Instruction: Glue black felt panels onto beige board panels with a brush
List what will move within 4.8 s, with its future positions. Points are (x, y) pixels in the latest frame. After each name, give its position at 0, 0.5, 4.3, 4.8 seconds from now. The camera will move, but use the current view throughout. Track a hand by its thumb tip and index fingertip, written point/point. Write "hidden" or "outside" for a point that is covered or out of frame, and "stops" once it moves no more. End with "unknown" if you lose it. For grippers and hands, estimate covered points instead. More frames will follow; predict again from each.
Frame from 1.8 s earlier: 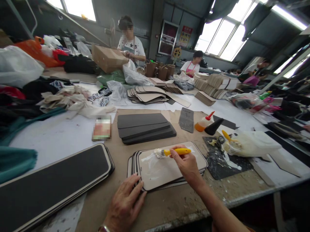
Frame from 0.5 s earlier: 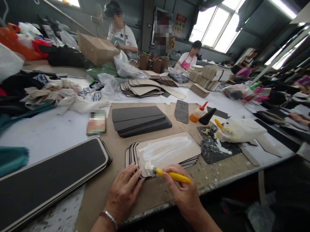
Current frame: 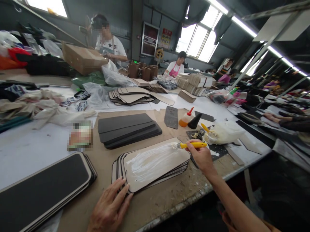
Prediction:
yellow-handled glue brush: (189, 146) (192, 153) (192, 155) (205, 176)
black felt panel: (125, 122) (125, 122) (172, 152) (162, 179)
right hand: (188, 143)/(188, 144) (190, 151)/(190, 152) (181, 154)/(188, 161) (192, 178)/(187, 177)

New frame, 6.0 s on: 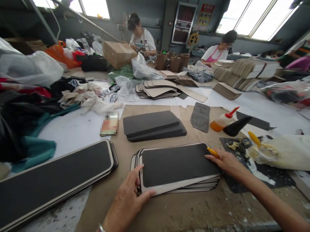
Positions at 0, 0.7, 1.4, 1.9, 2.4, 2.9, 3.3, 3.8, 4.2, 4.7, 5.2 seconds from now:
yellow-handled glue brush: (214, 154) (215, 154) (211, 156) (212, 158) (215, 157) (217, 161) (214, 161) (216, 162) (215, 162) (218, 163) (218, 163)
black felt panel: (178, 164) (180, 163) (172, 169) (169, 170) (168, 170) (172, 172) (165, 174) (166, 175) (167, 174) (172, 171) (172, 172)
beige board panel: (178, 168) (179, 166) (174, 171) (171, 173) (169, 173) (171, 175) (166, 176) (168, 178) (168, 177) (172, 174) (171, 175)
left hand: (148, 187)/(143, 169) (145, 190)/(147, 171) (141, 189)/(137, 172) (140, 180)/(134, 179) (141, 176)/(135, 181) (134, 177)/(131, 185) (137, 178)/(134, 185) (135, 176)/(133, 182) (138, 175)/(133, 182) (135, 172)/(129, 181) (135, 175)/(130, 182)
right hand: (207, 155)/(208, 156) (206, 155)/(206, 155) (204, 158)/(205, 160) (205, 159)/(208, 161) (204, 159)/(212, 164) (202, 162)/(213, 170) (203, 163)/(211, 170) stops

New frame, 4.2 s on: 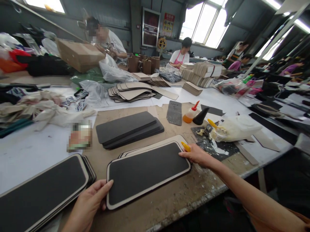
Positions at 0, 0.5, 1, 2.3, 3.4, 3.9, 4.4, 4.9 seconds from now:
yellow-handled glue brush: (187, 149) (189, 149) (189, 149) (154, 149) (83, 161) (96, 149) (145, 149) (158, 153)
black felt panel: (149, 171) (153, 167) (153, 168) (97, 179) outside outside stops
beige board panel: (149, 173) (154, 168) (154, 169) (98, 181) outside outside stops
left hand: (118, 181)/(115, 189) (114, 179)/(110, 189) (115, 182)/(111, 190) outside outside unknown
right hand: (180, 154)/(187, 156) (178, 154)/(186, 155) (179, 154)/(187, 156) (136, 154)/(149, 152) (68, 171)/(75, 169) (74, 149)/(85, 155) (144, 131)/(144, 145) (164, 138)/(162, 146)

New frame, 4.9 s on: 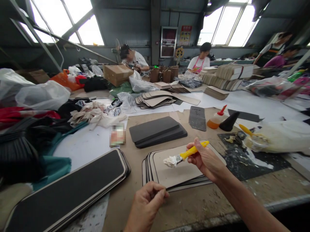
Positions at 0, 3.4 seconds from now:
yellow-handled glue brush: (187, 153) (271, 156)
left hand: (166, 189)/(165, 194) (160, 193)/(165, 180)
right hand: (193, 140)/(190, 147) (271, 147)/(264, 151)

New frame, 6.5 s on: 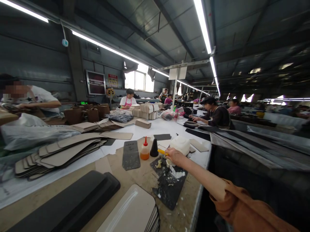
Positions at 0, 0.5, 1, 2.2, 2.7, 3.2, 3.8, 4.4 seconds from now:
yellow-handled glue brush: (164, 153) (180, 150) (167, 175) (146, 182) outside outside (158, 195) (144, 221)
right hand: (167, 158)/(165, 157) (177, 150)/(177, 151) (163, 171)/(164, 171) (140, 180)/(145, 180) outside outside (155, 193)/(158, 190) (141, 226)/(142, 223)

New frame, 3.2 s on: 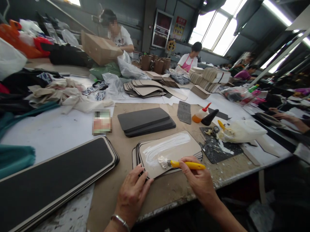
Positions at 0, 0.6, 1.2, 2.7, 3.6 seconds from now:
yellow-handled glue brush: (182, 165) (216, 148) (209, 152) (190, 145) (200, 147)
right hand: (181, 163)/(180, 163) (215, 144)/(214, 145) (208, 152)/(205, 151) (187, 143)/(186, 144) (198, 147)/(196, 147)

